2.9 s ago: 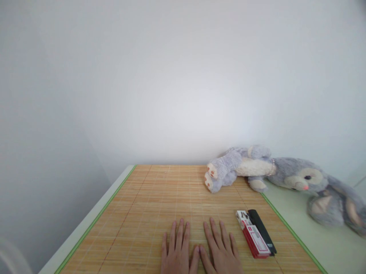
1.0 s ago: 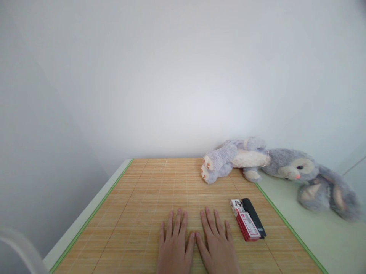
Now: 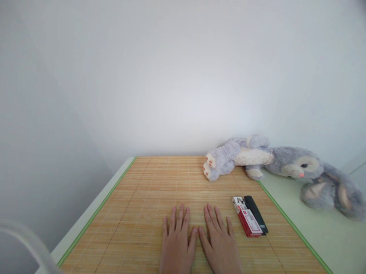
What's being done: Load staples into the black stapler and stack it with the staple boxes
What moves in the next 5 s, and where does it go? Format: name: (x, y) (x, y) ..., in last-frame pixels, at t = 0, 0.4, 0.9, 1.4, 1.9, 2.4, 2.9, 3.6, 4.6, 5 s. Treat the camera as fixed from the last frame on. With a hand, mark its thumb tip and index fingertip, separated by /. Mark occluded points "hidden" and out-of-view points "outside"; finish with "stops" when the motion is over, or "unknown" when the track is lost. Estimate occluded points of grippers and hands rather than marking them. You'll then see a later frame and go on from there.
black stapler: (256, 214) (256, 214) (255, 215) (194, 216) (199, 213) (199, 214) (200, 214) (216, 226) (200, 219) (199, 219)
red-bordered staple box: (252, 221) (252, 221) (250, 222) (182, 224) (179, 225) (156, 218) (152, 223) (149, 227) stops
red-bordered staple box: hidden hidden hidden hidden (184, 223) (163, 212) (164, 201) stops
white and red staple box with sliding tray: hidden hidden hidden (186, 232) (184, 230) (182, 227) (182, 227) (185, 232) (186, 254) (193, 245)
small white box with stapler picture: (239, 202) (239, 202) (240, 203) (185, 205) (185, 201) stops
right hand: (204, 229)/(204, 209) (224, 223)/(222, 206) (262, 215)/(256, 203) (194, 223)/(196, 204) (204, 221)/(210, 204) (203, 224)/(207, 205) (198, 227)/(205, 205) (217, 230)/(214, 220) (225, 225)/(222, 221) unknown

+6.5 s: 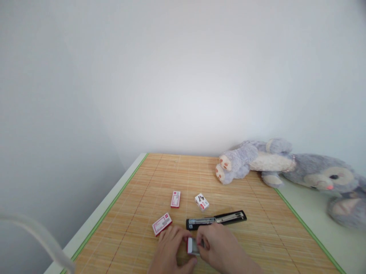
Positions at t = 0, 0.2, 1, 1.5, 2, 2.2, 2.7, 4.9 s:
black stapler: (213, 221) (213, 221) (213, 221) (211, 221) (206, 219) (199, 217) (210, 222) hidden
red-bordered staple box: (162, 224) (162, 224) (162, 224) (162, 224) (162, 224) (162, 224) (162, 224) (173, 207)
white and red staple box with sliding tray: (195, 246) (193, 246) (211, 245) (204, 244) (204, 244) (204, 244) (194, 250) (184, 212)
small white box with stapler picture: (202, 201) (202, 201) (202, 201) (202, 201) (202, 201) (202, 201) (202, 201) (183, 196)
left hand: (189, 260)/(192, 242) (192, 256)/(193, 244) (194, 256)/(194, 242) (203, 263)/(200, 227) (204, 255)/(200, 227) (204, 257)/(200, 229) (191, 264)/(195, 231) (183, 216)/(185, 196)
right hand: (205, 246)/(199, 246) (204, 247)/(197, 249) (222, 256)/(218, 244) (227, 236)/(220, 213) (213, 220)/(219, 221) (202, 223)/(206, 221) (212, 226)/(212, 222) unknown

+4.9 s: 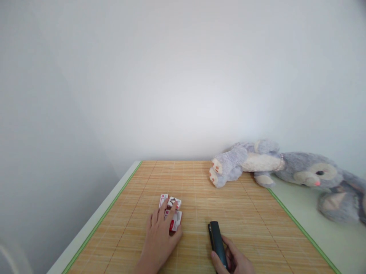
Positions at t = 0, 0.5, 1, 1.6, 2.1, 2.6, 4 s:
black stapler: hidden hidden hidden (211, 236) (211, 237) (211, 236) (194, 230)
red-bordered staple box: (165, 215) (163, 217) (163, 217) (163, 220) (165, 228) (137, 225) (137, 225)
red-bordered staple box: (164, 201) (163, 196) (164, 196) (161, 201) (161, 213) (160, 208) (168, 206)
white and red staple box with sliding tray: (176, 221) (172, 222) (173, 222) (173, 223) (176, 230) (175, 230) (174, 227)
small white box with stapler picture: (174, 203) (173, 205) (175, 205) (174, 205) (174, 205) (174, 205) (179, 212)
left hand: (175, 224)/(177, 203) (172, 225)/(174, 204) (172, 226)/(174, 205) (165, 214)/(164, 199) (165, 227)/(165, 210) (164, 211)/(164, 206) (178, 221)/(180, 206)

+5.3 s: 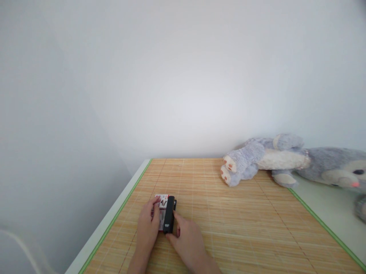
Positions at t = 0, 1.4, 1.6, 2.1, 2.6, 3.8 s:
left hand: (156, 205)/(159, 199) (216, 234)/(210, 210) stops
right hand: (171, 236)/(171, 213) (225, 233)/(227, 212) stops

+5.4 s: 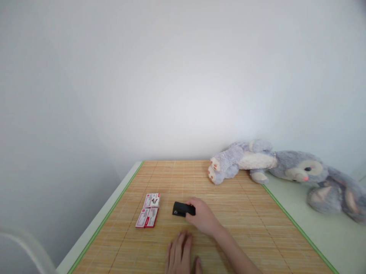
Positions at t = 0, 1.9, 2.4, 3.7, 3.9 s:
black stapler: (185, 209) (211, 219) stops
white and red staple box with sliding tray: (152, 218) (202, 254) (208, 250) (212, 248) (214, 250)
left hand: (193, 256)/(189, 234) (192, 270)/(197, 240) (198, 268)/(199, 242) (192, 262)/(192, 244) (197, 263)/(198, 244)

